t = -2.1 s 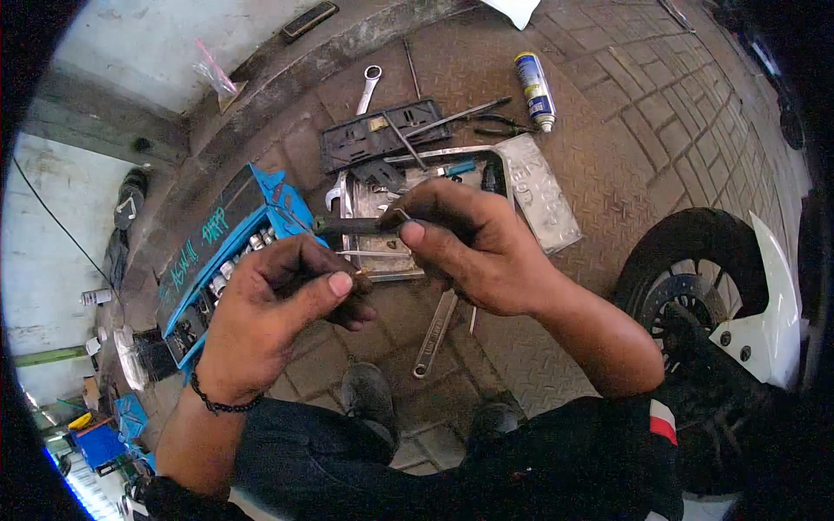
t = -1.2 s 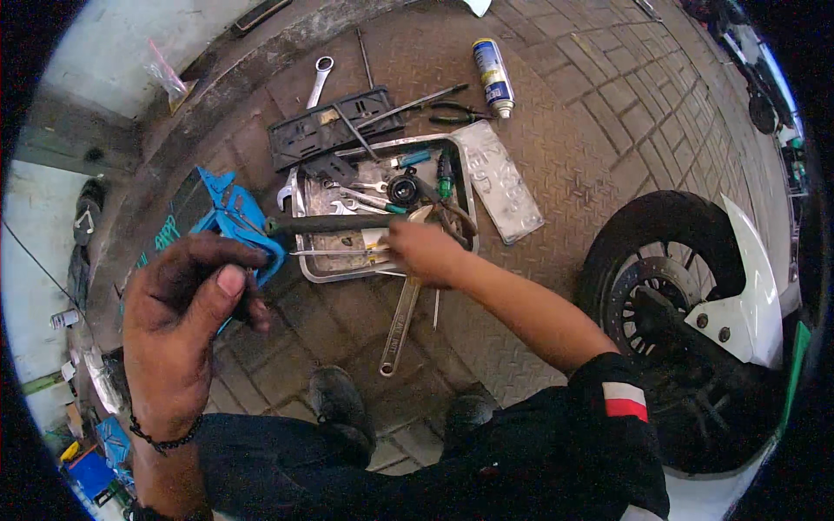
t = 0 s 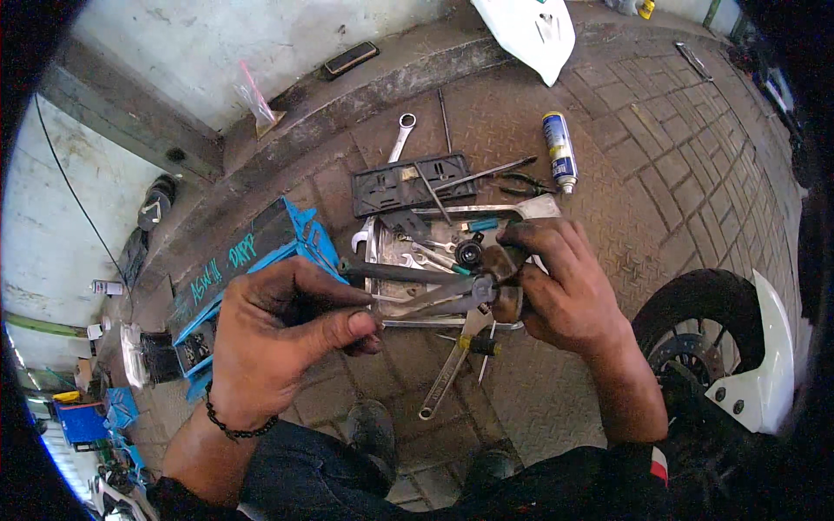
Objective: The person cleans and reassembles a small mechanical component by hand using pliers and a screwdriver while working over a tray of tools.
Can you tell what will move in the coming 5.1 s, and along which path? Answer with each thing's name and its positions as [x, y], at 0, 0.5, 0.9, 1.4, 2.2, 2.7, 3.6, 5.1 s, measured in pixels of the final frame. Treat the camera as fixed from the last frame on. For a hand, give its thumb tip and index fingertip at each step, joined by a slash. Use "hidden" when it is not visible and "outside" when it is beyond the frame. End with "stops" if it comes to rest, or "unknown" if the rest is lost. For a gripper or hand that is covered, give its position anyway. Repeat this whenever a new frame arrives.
long-nose pliers with worn handles: [482, 289] [478, 300] [470, 305] [466, 314] [465, 324] [465, 317] [451, 304] [450, 294]
small brass component: [375, 307] [377, 334] [376, 339] [373, 347] [364, 362] [360, 353] [346, 325] [340, 311]
left hand: [365, 316]/[359, 299] [376, 321]/[365, 310] [374, 327]/[365, 318] [373, 334]/[363, 326] [366, 345]/[349, 335] [354, 340]/[339, 330] [336, 322]/[316, 315] [329, 313]/[321, 296]
right hand: [515, 291]/[517, 270] [513, 287]/[510, 255] [517, 285]/[502, 249] [510, 284]/[497, 244] [520, 297]/[504, 246] [523, 294]/[507, 248] [503, 302]/[504, 269] [505, 303]/[512, 287]

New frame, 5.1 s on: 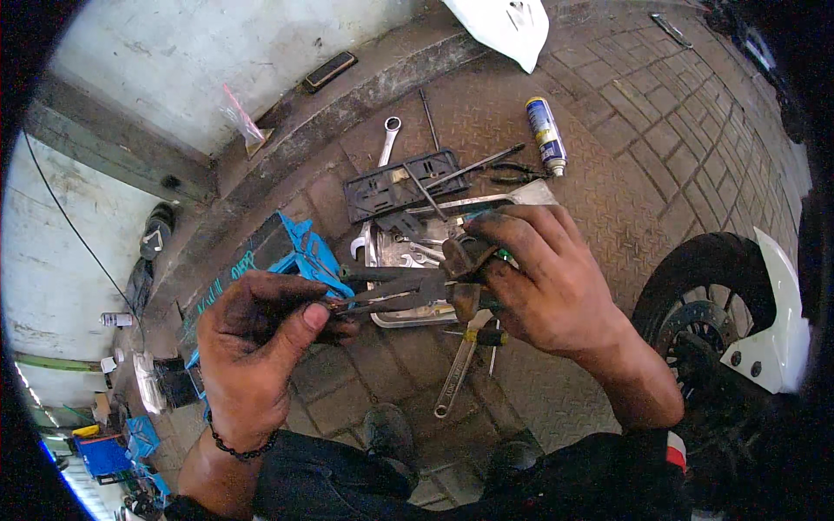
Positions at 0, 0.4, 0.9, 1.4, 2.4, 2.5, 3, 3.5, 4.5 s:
long-nose pliers with worn handles: [440, 283] [438, 274] [437, 253] [476, 233] [441, 285] [443, 286] [440, 289] [432, 291] [404, 304]
small brass component: [330, 306] hidden hidden hidden [334, 287] [335, 287] [337, 297] [336, 298] hidden
left hand: [319, 308]/[311, 294] [305, 300]/[309, 283] [292, 291]/[297, 274] [300, 292]/[309, 277] [325, 291]/[319, 281] [323, 290]/[319, 280] [327, 301]/[324, 288] [324, 306]/[320, 291] [296, 309]/[289, 298]
right hand: [497, 287]/[501, 269] [492, 308]/[495, 271] [474, 308]/[487, 270] [469, 256]/[469, 246] [448, 328]/[449, 276] [453, 326]/[456, 284] [451, 334]/[454, 292] [439, 338]/[451, 293] [434, 348]/[448, 312]

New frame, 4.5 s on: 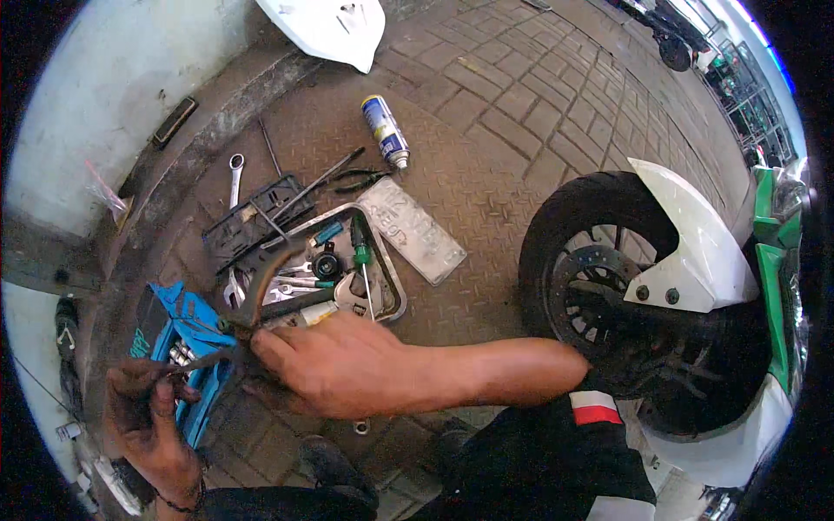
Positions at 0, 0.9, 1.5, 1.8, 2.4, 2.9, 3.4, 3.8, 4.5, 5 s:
long-nose pliers with worn handles: [241, 352] [232, 357] [259, 334] [260, 328] [280, 332] [282, 354] [230, 404] [254, 395] [263, 407] [239, 412]
small brass component: hidden hidden [182, 352] [192, 347] [218, 362] hidden hidden hidden hidden hidden
left hand: [158, 381]/[152, 372] [154, 398]/[138, 378] [177, 361]/[176, 353] [186, 360]/[182, 351] [211, 371]/[210, 368] [246, 421]/[230, 393] [221, 465]/[210, 458] [240, 477]/[218, 461] [240, 468]/[226, 460] [201, 450]/[201, 444]
right hand: [284, 385]/[283, 348] [286, 378]/[267, 347] [274, 372]/[281, 332] [278, 362]/[280, 327] [318, 355]/[311, 328] [299, 376]/[290, 347] [255, 418]/[240, 407] [278, 413]/[265, 396] [281, 414]/[261, 403] [255, 435]/[256, 403]

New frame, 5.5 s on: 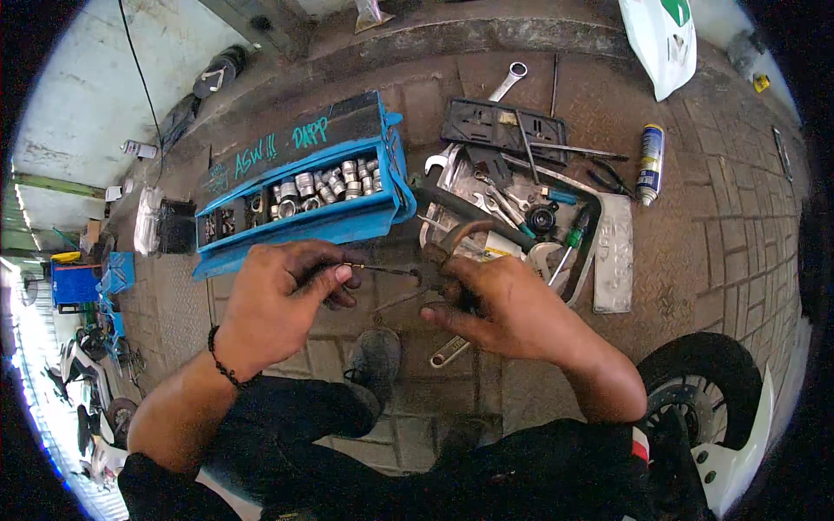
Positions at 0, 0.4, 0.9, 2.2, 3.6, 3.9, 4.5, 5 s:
long-nose pliers with worn handles: [431, 275] [446, 287] [438, 285] [451, 296] [464, 285] [504, 255] [514, 259] [520, 264]
small brass component: [354, 266] [369, 273] [367, 278] [378, 288] [397, 295] [405, 282] [424, 287] [428, 289]
left hand: [347, 272]/[351, 269] [363, 271]/[352, 275] [362, 274]/[358, 290] [366, 289]/[358, 284] [390, 290]/[388, 299] [397, 280]/[395, 292] [416, 282]/[412, 294] [418, 281]/[418, 294]
right hand: [439, 316]/[441, 269] [442, 315]/[437, 294] [451, 314]/[463, 287] [456, 331]/[472, 290] [469, 321]/[478, 281] [494, 293]/[510, 252] [519, 289]/[520, 246] [517, 291]/[526, 246]

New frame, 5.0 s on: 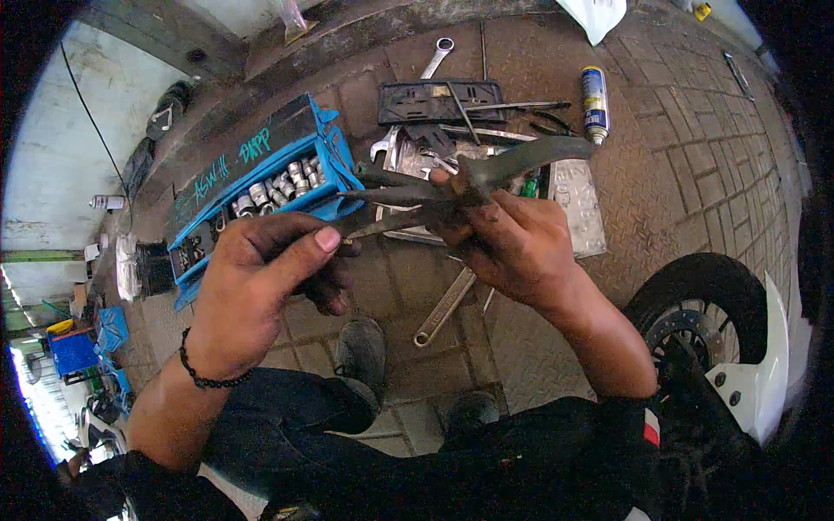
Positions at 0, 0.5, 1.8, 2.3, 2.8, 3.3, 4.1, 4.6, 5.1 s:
long-nose pliers with worn handles: [443, 204] [439, 205] [458, 223] [462, 225] [466, 220] [456, 227] [439, 253] [426, 233] [432, 257]
small brass component: [347, 241] [344, 235] [361, 205] [371, 198] [375, 190] [376, 207] [367, 215] [357, 206] [370, 216]
left hand: [330, 232]/[343, 251] [333, 231]/[341, 247] [341, 202]/[350, 207] [355, 193]/[358, 206] [364, 189]/[360, 197] [366, 203]/[363, 210] [357, 212]/[358, 213] [353, 198]/[346, 208] [359, 207]/[360, 205]
right hand: [453, 236]/[436, 182] [451, 247]/[433, 195] [464, 281]/[480, 221] [470, 279]/[484, 224] [476, 270]/[483, 218] [470, 275]/[465, 215] [443, 286]/[440, 254] [444, 278]/[450, 244] [437, 290]/[430, 258]

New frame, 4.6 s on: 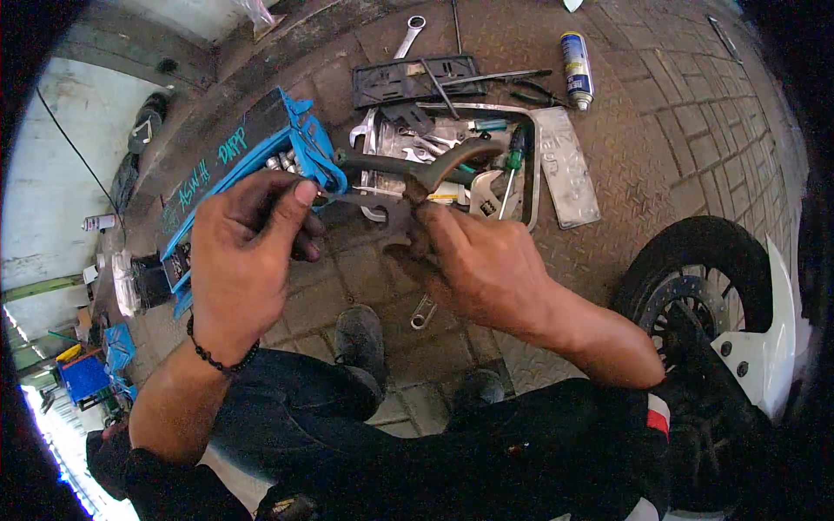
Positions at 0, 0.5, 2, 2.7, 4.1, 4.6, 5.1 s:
long-nose pliers with worn handles: [401, 215] [406, 239] [412, 208] [411, 219] [428, 253] [422, 233] [442, 214]
small brass component: [322, 195] [335, 205] [329, 182] [329, 191] [362, 187] [341, 180] [359, 157]
left hand: [314, 188]/[312, 198] [322, 196]/[325, 194] [321, 180]/[327, 187] [320, 186]/[322, 194] [346, 167]/[354, 176] [317, 166]/[331, 167] [340, 152]/[347, 151]
right hand: [424, 259]/[428, 223] [412, 274]/[406, 241] [424, 269]/[439, 214] [433, 276]/[435, 219] [451, 272]/[434, 280] [414, 306]/[436, 236] [450, 284]/[460, 239]

